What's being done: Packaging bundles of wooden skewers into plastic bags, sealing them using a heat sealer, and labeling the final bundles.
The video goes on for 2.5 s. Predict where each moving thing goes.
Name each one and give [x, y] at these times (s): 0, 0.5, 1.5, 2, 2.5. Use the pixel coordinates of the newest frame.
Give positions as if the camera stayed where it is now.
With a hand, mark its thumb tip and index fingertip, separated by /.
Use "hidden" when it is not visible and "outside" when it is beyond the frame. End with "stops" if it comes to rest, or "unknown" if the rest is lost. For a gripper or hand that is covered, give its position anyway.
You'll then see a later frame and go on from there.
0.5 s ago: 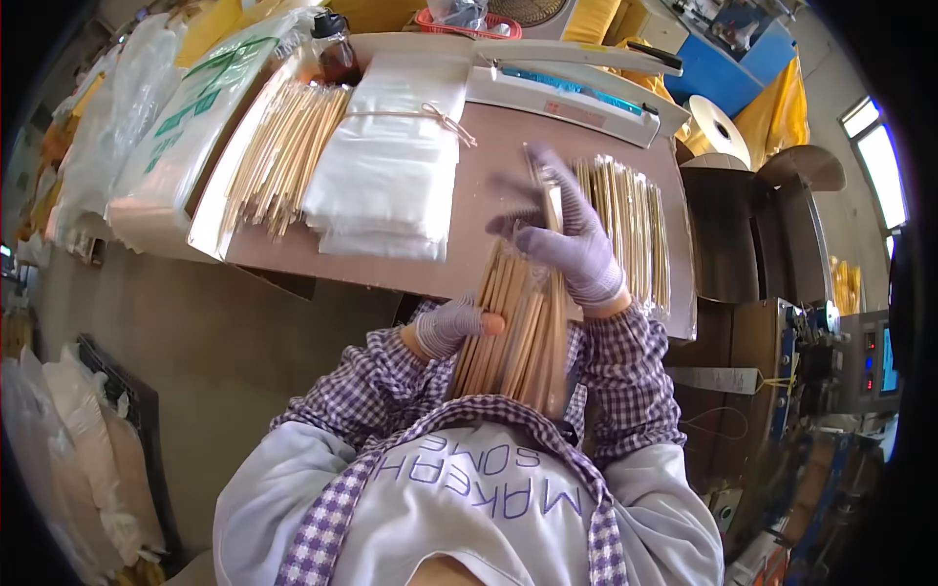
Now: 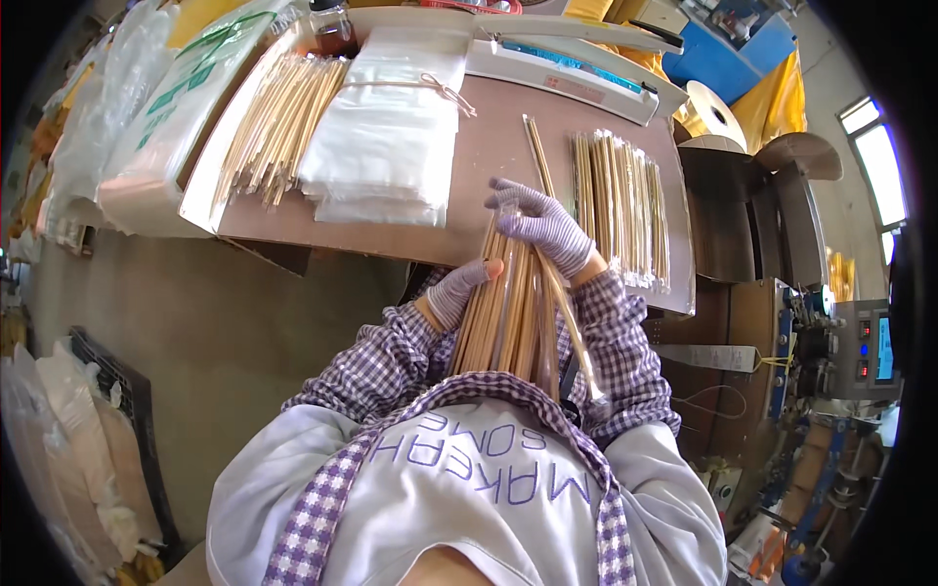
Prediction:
bundle of wrapped wooden skewers: [509, 311] [509, 316] [502, 316] [475, 295] [466, 228]
clear plastic bag: hidden [389, 129] [391, 147] [446, 209] [438, 160]
left hand: [496, 261]/[523, 269] [394, 163]/[379, 152] [379, 157]/[379, 162] [470, 379]/[480, 365] [541, 156]/[517, 147]
right hand: [504, 212]/[496, 192] [491, 236]/[479, 230] [488, 234]/[474, 235] [499, 341]/[498, 281] [529, 195]/[528, 199]

